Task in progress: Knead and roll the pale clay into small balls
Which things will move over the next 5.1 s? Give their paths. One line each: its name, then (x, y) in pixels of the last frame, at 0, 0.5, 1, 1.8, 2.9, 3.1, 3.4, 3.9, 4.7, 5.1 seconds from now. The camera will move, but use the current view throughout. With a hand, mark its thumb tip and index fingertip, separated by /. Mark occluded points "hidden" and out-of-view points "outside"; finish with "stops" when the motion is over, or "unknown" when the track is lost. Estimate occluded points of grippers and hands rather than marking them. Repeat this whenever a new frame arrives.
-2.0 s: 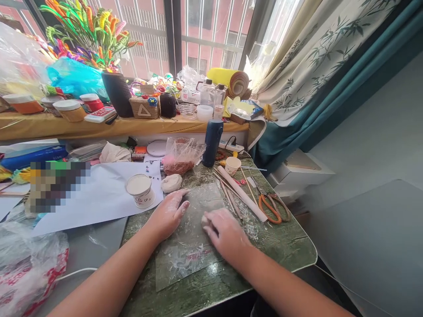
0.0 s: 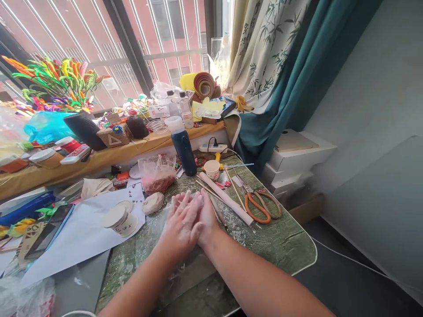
small pale clay ball: hidden hidden hidden hidden hidden (173, 215) (174, 212) (185, 223) (190, 218) (179, 213)
left hand: (200, 221)/(200, 201) (202, 236)/(205, 207) unknown
right hand: (201, 189)/(184, 199) (195, 191)/(192, 211) (166, 250)/(163, 212) (197, 193)/(194, 210) (175, 209)/(168, 209) (183, 202)/(171, 205) (189, 199)/(174, 202) (190, 202)/(181, 216) (189, 200)/(187, 216) (181, 204)/(176, 203)

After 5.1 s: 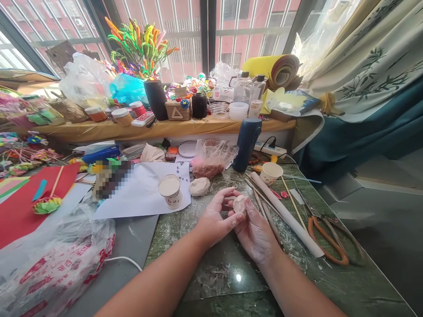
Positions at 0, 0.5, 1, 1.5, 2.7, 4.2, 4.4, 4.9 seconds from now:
small pale clay ball: (240, 205) (237, 211) (235, 221) hidden hidden (237, 213) (235, 215) (235, 216)
left hand: (243, 214)/(235, 189) (238, 207)/(243, 204) (243, 229)/(250, 210) (247, 222)/(245, 200) (244, 244)/(245, 198) (246, 227)/(248, 203) (247, 228)/(250, 205) (248, 232)/(247, 204)
right hand: (247, 197)/(235, 193) (242, 205)/(230, 216) (237, 211)/(234, 234) unknown

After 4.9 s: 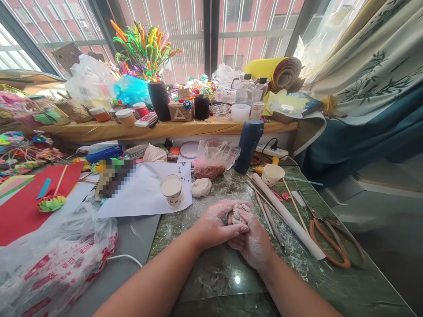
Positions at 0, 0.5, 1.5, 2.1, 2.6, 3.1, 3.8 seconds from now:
left hand: (250, 233)/(249, 205) (242, 223)/(245, 200) (250, 248)/(251, 214) (241, 226)/(241, 218) (239, 221)/(241, 220) (241, 219)/(243, 210) (243, 224)/(244, 214)
right hand: (238, 210)/(236, 226) (243, 198)/(232, 209) (237, 213)/(238, 229) (241, 199)/(235, 228) (236, 202)/(232, 222) (231, 207)/(233, 225) (235, 204)/(238, 227)

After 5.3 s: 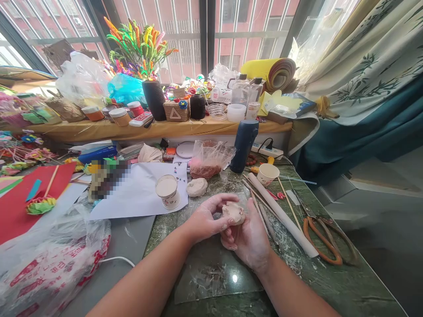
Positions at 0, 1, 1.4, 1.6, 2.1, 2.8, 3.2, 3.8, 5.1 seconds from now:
left hand: (236, 220)/(236, 198) (219, 200)/(225, 192) (229, 208)/(229, 198) (216, 196)/(219, 208) (219, 205)/(227, 217) (218, 203)/(224, 192) (223, 202)/(223, 205) (215, 192)/(209, 211) (189, 188)/(209, 205)
right hand: (241, 198)/(227, 216) (234, 206)/(245, 229) (246, 196)/(217, 197) (246, 200)/(209, 203) (235, 201)/(219, 204) (248, 199)/(246, 224) (249, 195)/(218, 197) (240, 197)/(227, 200) (233, 200)/(219, 201)

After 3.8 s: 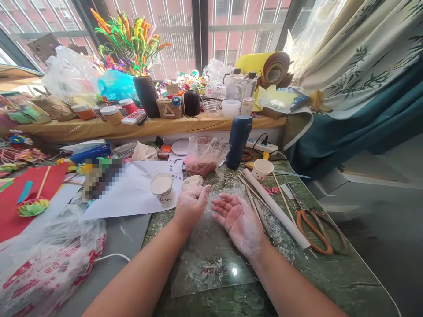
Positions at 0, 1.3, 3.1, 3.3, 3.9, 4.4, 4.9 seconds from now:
left hand: (209, 189)/(203, 208) (182, 186)/(203, 202) (207, 185)/(202, 200) unknown
right hand: (234, 193)/(221, 196) (228, 196)/(213, 198) (220, 206)/(202, 200) (220, 205)/(205, 202) (219, 222)/(207, 224) (217, 218)/(205, 221) (236, 209)/(219, 236)

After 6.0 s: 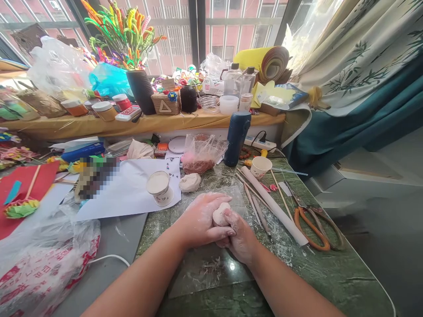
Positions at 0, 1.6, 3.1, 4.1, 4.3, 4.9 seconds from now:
small pale clay ball: (222, 215) hidden hidden (199, 198) (200, 199) hidden
left hand: (236, 238)/(233, 202) (200, 178)/(215, 185) (194, 179)/(207, 187) (201, 185)/(203, 190) (202, 185)/(203, 190) (200, 183)/(209, 186)

